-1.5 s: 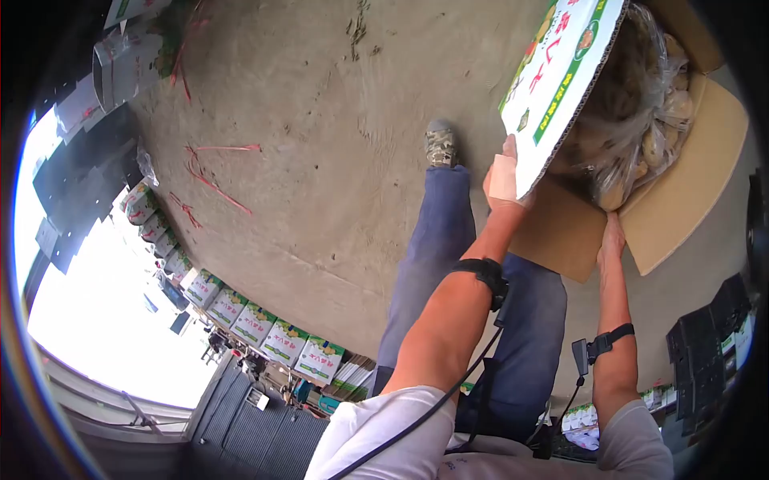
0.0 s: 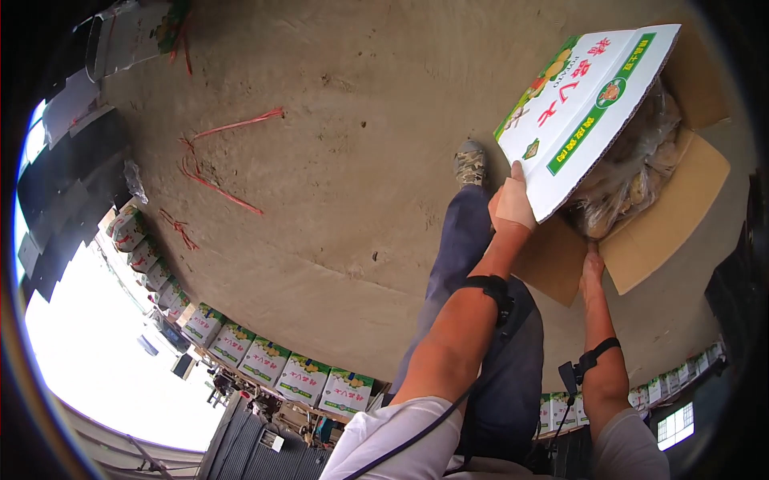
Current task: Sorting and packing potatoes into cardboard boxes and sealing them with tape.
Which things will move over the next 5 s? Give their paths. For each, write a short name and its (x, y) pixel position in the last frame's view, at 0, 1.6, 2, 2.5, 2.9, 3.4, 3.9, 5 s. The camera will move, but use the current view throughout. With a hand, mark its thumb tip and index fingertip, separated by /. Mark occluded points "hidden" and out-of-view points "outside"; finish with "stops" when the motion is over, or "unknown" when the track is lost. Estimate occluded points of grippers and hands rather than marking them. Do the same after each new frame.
open cardboard box of bagged potatoes: (613, 150) (438, 276) (408, 301) (396, 308) (363, 320) (337, 324) (311, 333) (286, 333)
left hand: (519, 173)/(516, 174) (337, 294)/(341, 281) (320, 305)/(319, 289) (316, 310)/(318, 299) (291, 318)/(292, 304) (280, 325)/(278, 313) (262, 327)/(262, 314) (243, 317)/(243, 307)
right hand: (589, 239)/(581, 241) (403, 330)/(412, 326) (383, 340)/(386, 335) (382, 340)/(392, 337) (350, 345)/(358, 342) (338, 349)/(343, 347) (313, 352)/(321, 349) (285, 340)/(295, 340)

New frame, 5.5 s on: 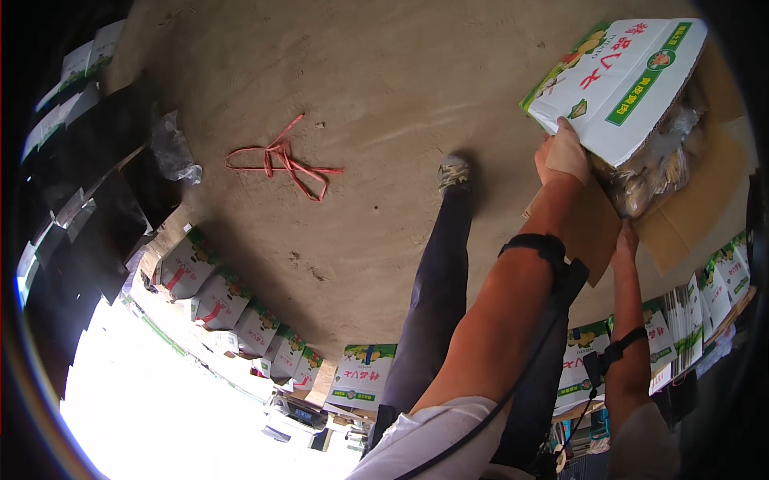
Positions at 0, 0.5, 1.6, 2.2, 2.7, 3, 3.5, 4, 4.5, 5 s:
open cardboard box of bagged potatoes: (637, 138) (562, 210) (405, 294) (359, 314) (339, 327) (335, 338) (310, 339) (297, 348) (282, 352) (278, 362)
left hand: (565, 131)/(558, 127) (468, 207)/(462, 187) (374, 249)/(377, 240) (341, 278)/(347, 270) (318, 287)/(327, 284) (323, 295)/(321, 279) (292, 307)/(294, 298) (291, 310)/(293, 302) (289, 320)/(293, 316) (288, 344)/(288, 339)
right hand: (625, 213)/(614, 212) (547, 258)/(538, 254) (462, 292)/(461, 284) (425, 316)/(426, 306) (403, 320)/(413, 313) (398, 316)/(410, 310) (352, 335)/(357, 330) (356, 330)/(361, 325) (351, 342)/(351, 338) (325, 373)/(332, 370)

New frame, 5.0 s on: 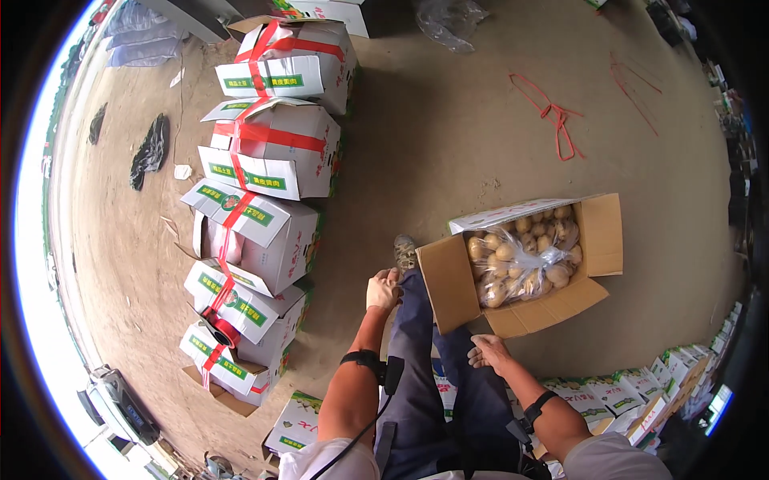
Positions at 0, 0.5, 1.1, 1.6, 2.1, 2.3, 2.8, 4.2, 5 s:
white potato box with red tape: (292, 62) (292, 62) (292, 62) (292, 62) (292, 62) (292, 62) (282, 66) (177, 81) (177, 81)
white potato box with red tape: (274, 146) (274, 146) (274, 146) (274, 146) (274, 146) (274, 146) (274, 146) (274, 146) (289, 141)
left hand: (411, 282)/(408, 275) (352, 378)/(351, 371) (299, 332)/(305, 327) (284, 225)/(294, 223) (324, 106)/(344, 112) (327, 104)/(360, 109) (322, 111)/(336, 104) (309, 107)/(330, 101) (316, 211)/(321, 200)
right hand: (480, 339)/(476, 341) (461, 329)/(463, 330) (346, 267)/(354, 269) (334, 135)/(342, 142) (344, 54)/(352, 64) (366, 43)/(373, 59) (347, 27)/(345, 43) (302, 80)/(320, 88) (341, 105)/(350, 117)

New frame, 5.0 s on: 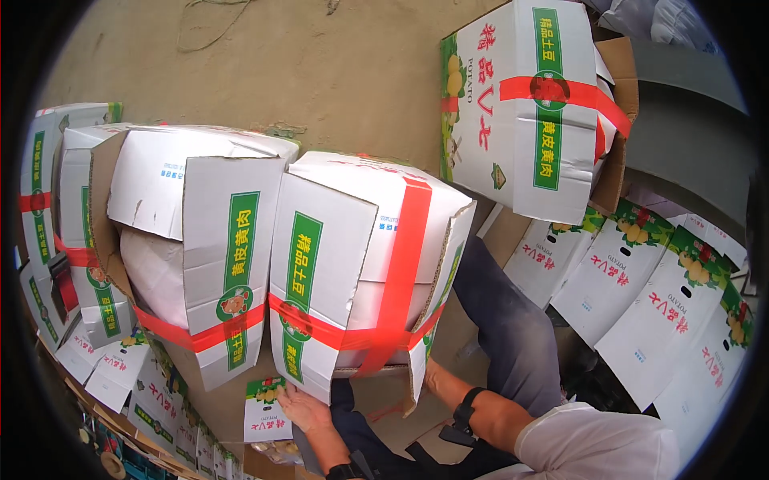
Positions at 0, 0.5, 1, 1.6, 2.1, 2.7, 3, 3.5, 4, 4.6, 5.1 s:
white potato box with red tape: (367, 276) (381, 227) (409, 53) (397, 42) stops
white potato box with red tape: (192, 246) (192, 246) (192, 246) (192, 246) (214, 235) (218, 121) (208, 42) (216, 42) stops
white potato box with red tape: (87, 234) (87, 234) (87, 234) (87, 234) (87, 234) (87, 234) (87, 234) (87, 234) (87, 234) (100, 215) (103, 142)
left hand: (277, 385)/(289, 366) (282, 351)/(289, 333) (330, 244)/(342, 220) (194, 369)/(219, 352) (211, 338)/(211, 323) (192, 266)/(204, 240) (189, 212)/(227, 194) (153, 341)/(178, 338) (95, 338)/(120, 336) (78, 296)/(90, 282) (78, 251)/(89, 231)
right hand: (406, 336)/(390, 337) (429, 310)/(414, 306) (488, 201)/(467, 193) (303, 334)/(300, 348) (282, 323)/(264, 332) (326, 225)/(306, 224) (296, 192)/(275, 198) (231, 307)/(233, 311) (161, 318)/(171, 330) (169, 298)/(158, 297) (164, 219)/(160, 219)

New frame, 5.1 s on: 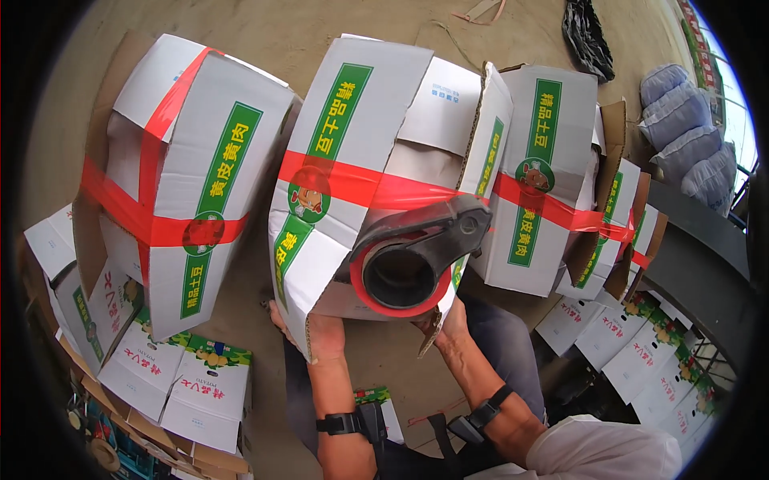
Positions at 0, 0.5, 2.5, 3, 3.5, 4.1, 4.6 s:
white potato box with red tape: (384, 192) (388, 129) (388, 129) (388, 129) hidden hidden hidden
red tape dispenser: (411, 264) (411, 264) (378, 34) (519, 263) (380, 476) outside outside
left hand: (269, 299)/(285, 272) (333, 298)/(339, 289) (386, 130)/(348, 83) (453, 388)/(421, 333) outside outside outside
right hand: (438, 287)/(419, 281) (459, 315)/(432, 314) (367, 424)/(345, 412) (396, 433)/(378, 422) outside outside outside

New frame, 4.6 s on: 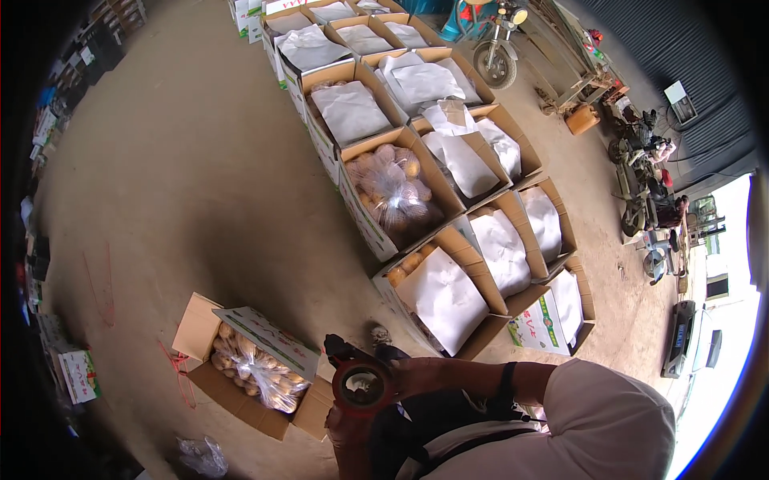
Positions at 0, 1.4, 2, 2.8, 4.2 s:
red tape dispenser: (358, 380) (386, 212) (305, 220) (308, 217) (304, 212)
white paper sheets: (425, 82) (425, 82) (431, 81) (432, 79) (486, 133)
left hand: (332, 406)/(348, 380) (372, 122)/(367, 117) (407, 110)/(409, 95) (408, 93)/(405, 93) (452, 114)/(467, 115)
right hand: (392, 359)/(370, 382) (412, 207)/(390, 216) (326, 226)/(309, 229) (325, 222)/(312, 226) (313, 222)/(306, 220)

